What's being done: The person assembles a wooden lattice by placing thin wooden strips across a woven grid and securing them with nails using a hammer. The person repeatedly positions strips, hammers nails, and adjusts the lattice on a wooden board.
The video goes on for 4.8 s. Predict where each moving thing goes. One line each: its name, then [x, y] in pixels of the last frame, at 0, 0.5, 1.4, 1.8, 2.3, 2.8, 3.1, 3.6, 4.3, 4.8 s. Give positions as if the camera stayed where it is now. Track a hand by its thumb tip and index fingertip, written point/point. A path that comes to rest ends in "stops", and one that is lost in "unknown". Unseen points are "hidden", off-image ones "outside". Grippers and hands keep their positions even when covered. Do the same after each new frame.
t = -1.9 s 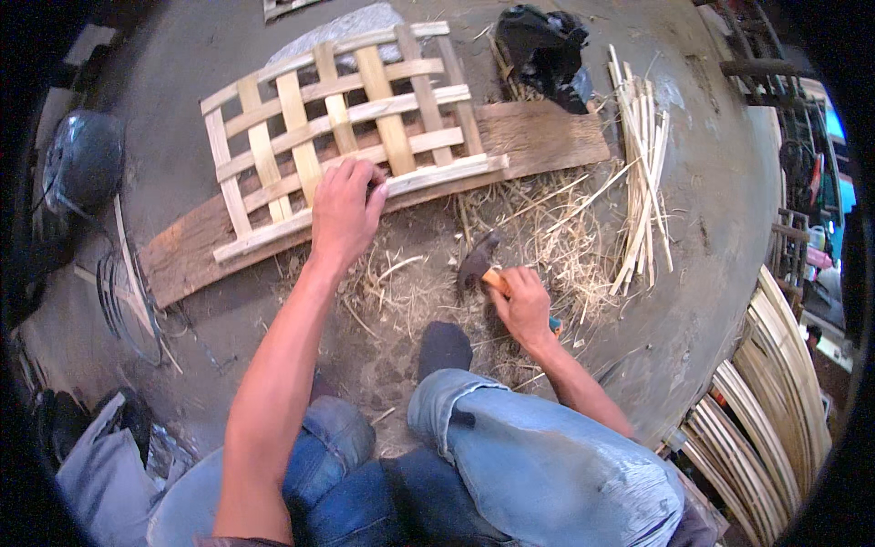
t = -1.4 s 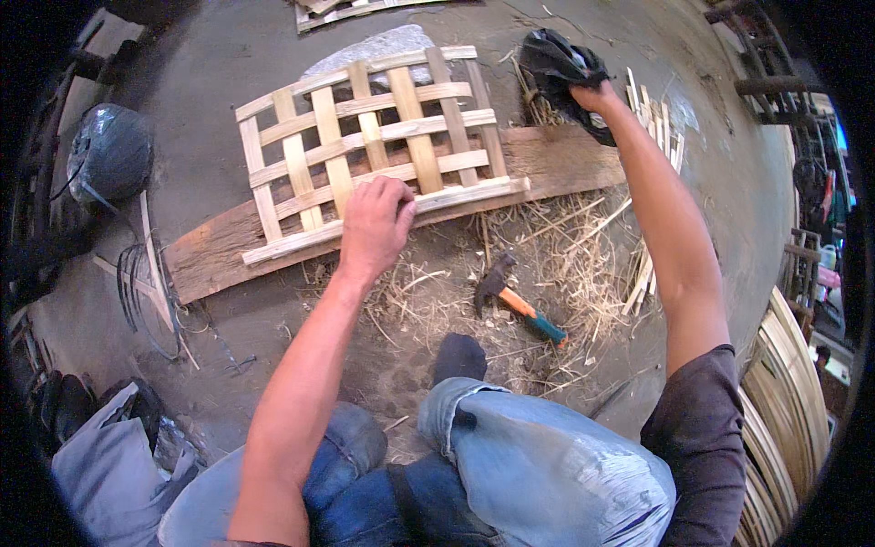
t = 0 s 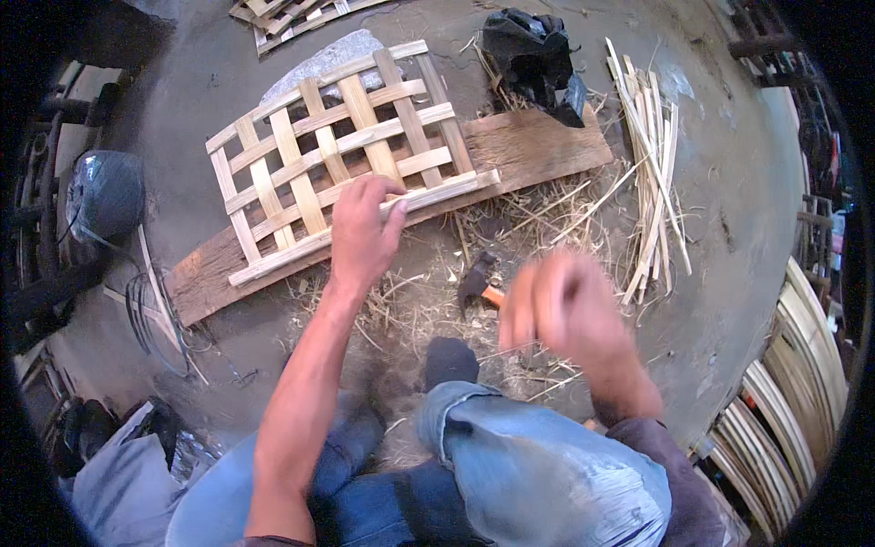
woven wooden lattice panel: [339, 155] [352, 148] [352, 152] [353, 151] [354, 151] [360, 145] [348, 149] [345, 150] [343, 152] [356, 149]
left hand: [403, 211]/[394, 199] [466, 193]/[455, 172] [473, 197]/[461, 183] [475, 194]/[464, 174] [476, 195]/[465, 180] [483, 191]/[467, 178] [476, 195]/[462, 180] [465, 196]/[455, 171] [461, 195]/[455, 173] [442, 192]/[438, 170]
right hand: [531, 327]/[550, 333] outside/[566, 541] [505, 192]/[500, 168] [503, 192]/[499, 168] [502, 190]/[499, 168] [505, 193]/[509, 168] [523, 501]/[566, 499] [506, 509]/[533, 521] [505, 236]/[502, 225] outside/[544, 529]

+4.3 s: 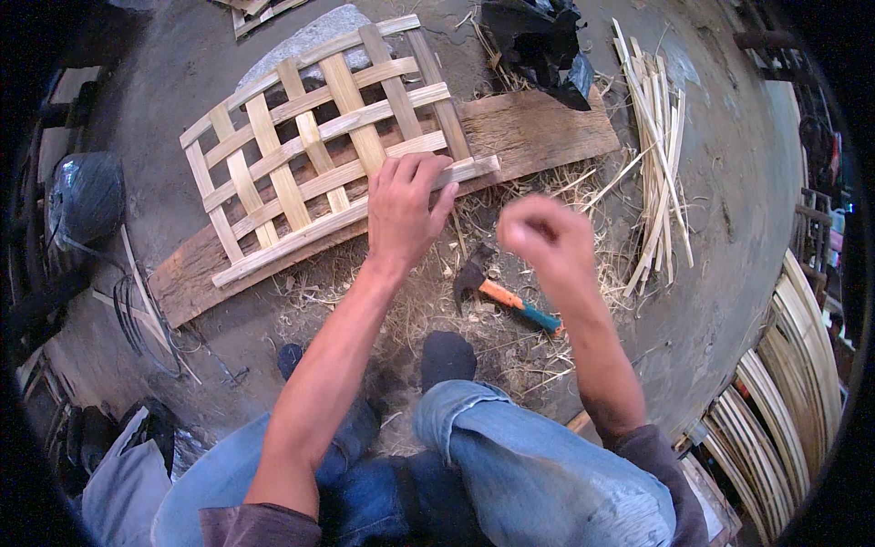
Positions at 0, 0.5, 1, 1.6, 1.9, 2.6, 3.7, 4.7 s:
woven wooden lattice panel: [325, 142] [339, 138] [333, 131] [325, 141] [322, 143] [328, 151] [288, 152] [291, 176]
left hand: [457, 186]/[450, 162] [436, 183]/[432, 159] [217, 141]/[200, 135] [222, 178]/[223, 187] [215, 184]/[216, 191] [205, 206]/[208, 208] [164, 228]/[174, 220] [423, 225]/[412, 200]
right hand: [507, 238]/[504, 224] outside [471, 180]/[471, 171] [456, 118]/[475, 109] [451, 124]/[473, 113] [468, 133]/[485, 116] [446, 154]/[462, 123] [453, 219]/[446, 194]

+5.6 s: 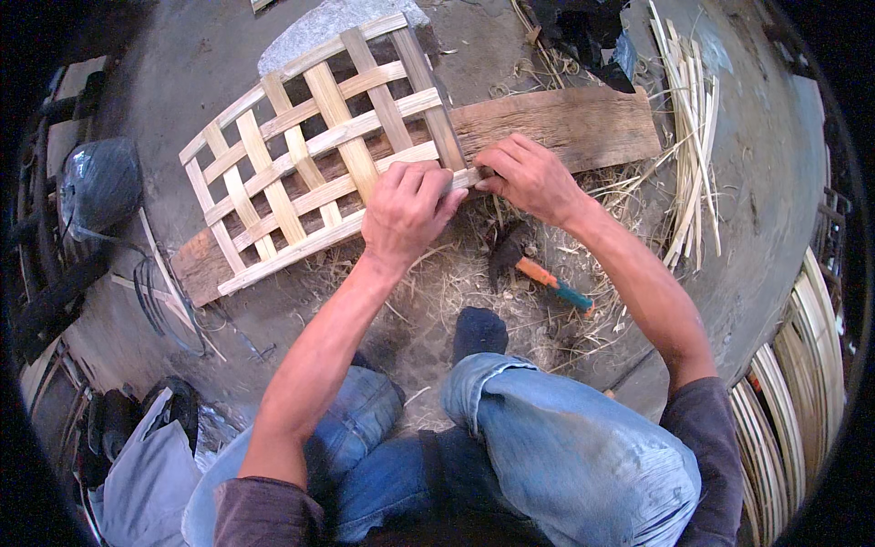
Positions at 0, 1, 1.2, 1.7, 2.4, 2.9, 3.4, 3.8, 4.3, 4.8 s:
left hand: [456, 195]/[446, 174] [458, 193]/[445, 176] [453, 195]/[440, 179] [457, 192]/[443, 178] [455, 171]/[438, 155] [456, 171]/[443, 154] [453, 163]/[445, 143] [456, 156]/[447, 123] stops
right hand: [484, 188]/[481, 162] [487, 185]/[481, 158] [522, 250]/[524, 219] outside [497, 204]/[498, 189] [471, 154]/[468, 142] [478, 152]/[469, 139] [482, 151]/[472, 137] [479, 154]/[470, 141] [481, 157]/[471, 143]

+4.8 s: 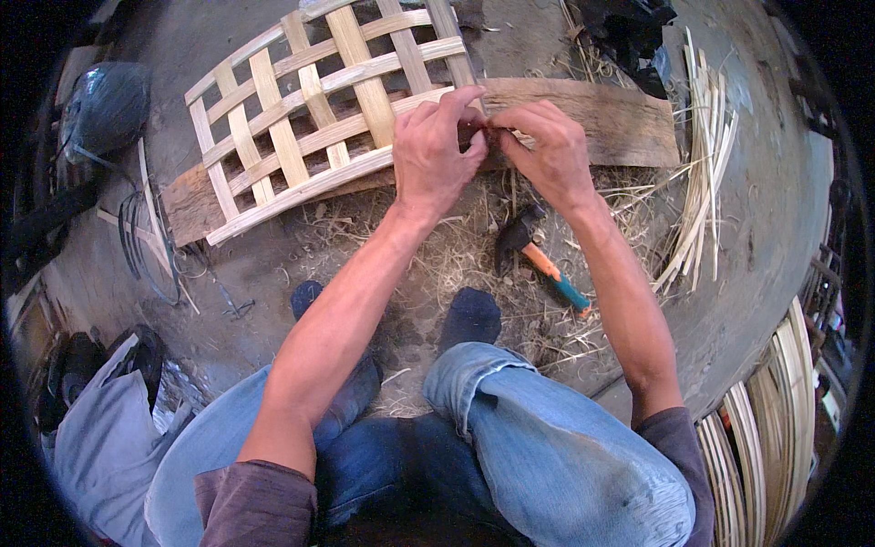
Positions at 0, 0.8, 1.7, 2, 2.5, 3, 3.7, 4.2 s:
claw hammer with orange and teal handle: [540, 260] [564, 245] [551, 181] [546, 177] [542, 174] [567, 247] [541, 269] [541, 269]
woven wooden lattice panel: [332, 100] [335, 95] [333, 95] [332, 96] [332, 97] [335, 99] [347, 97] [397, 117]
left hand: [475, 134]/[477, 91] [478, 134]/[476, 101] [475, 137]/[473, 94] [479, 137]/[472, 87] [478, 137]/[469, 93] [476, 139]/[466, 93] [470, 164]/[469, 139] [452, 66]/[446, 19]
right hand: [501, 135]/[494, 119] [545, 249]/[546, 236] [529, 185]/[528, 171] [528, 183]/[526, 170] [530, 182]/[527, 168] [551, 242]/[558, 230] [516, 160]/[515, 132] [544, 219]/[549, 195]

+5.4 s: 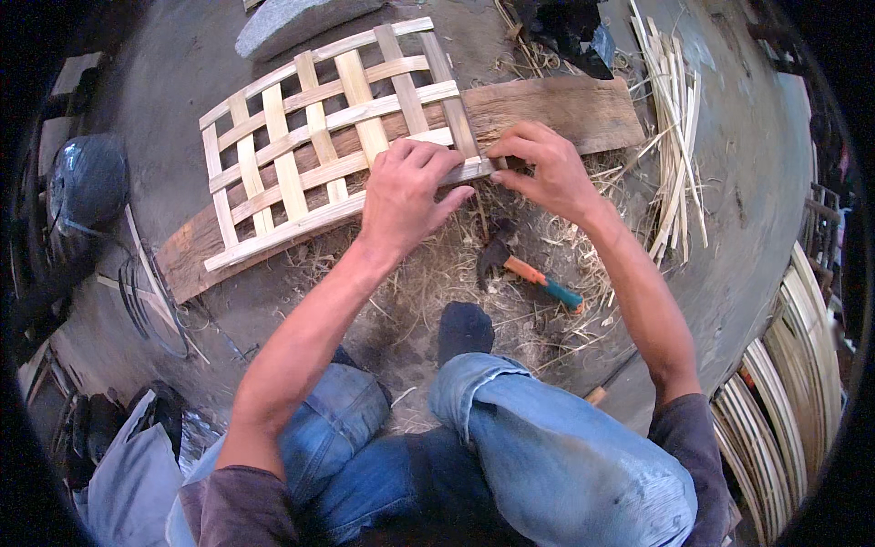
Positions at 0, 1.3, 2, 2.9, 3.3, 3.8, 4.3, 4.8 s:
left hand: [463, 192]/[456, 160] [465, 182]/[456, 167] [462, 173]/[452, 160] [462, 186]/[455, 168] [462, 181]/[456, 163] stops
right hand: [498, 176]/[495, 154] [500, 179]/[494, 157] [493, 167]/[487, 142] [497, 182]/[488, 157] [494, 179]/[488, 157] [496, 177]/[488, 155] [497, 176]/[491, 154] [513, 217]/[521, 184]

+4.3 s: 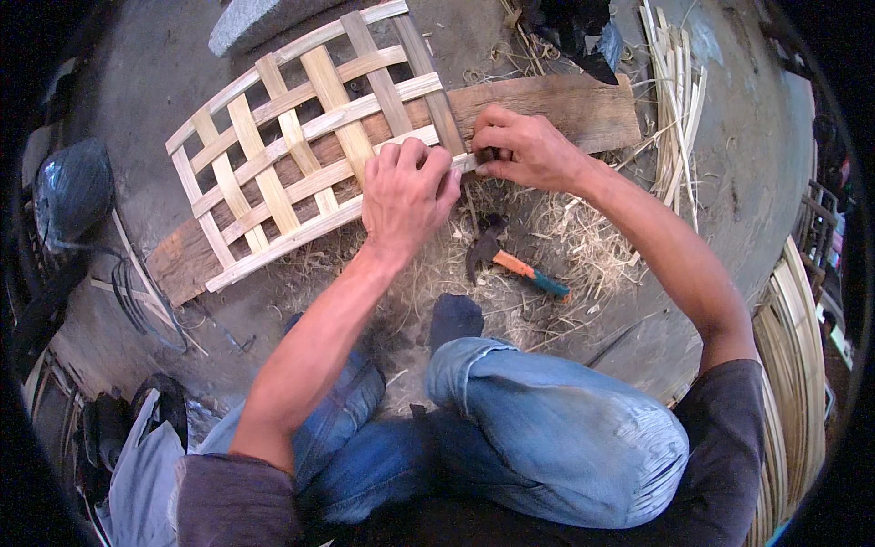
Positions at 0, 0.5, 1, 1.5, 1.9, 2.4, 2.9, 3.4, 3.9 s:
claw hammer with orange and teal handle: [513, 264] [513, 264] [552, 273] [541, 203] [520, 191] [549, 169] [558, 192] [555, 172] [520, 183]
right hand: [486, 171]/[480, 149] [502, 212]/[511, 181] [536, 279]/[536, 267] [522, 215]/[522, 201] [512, 208]/[514, 190] [533, 189]/[529, 177] [517, 200]/[521, 191] [531, 183]/[532, 167] [518, 190]/[520, 185]

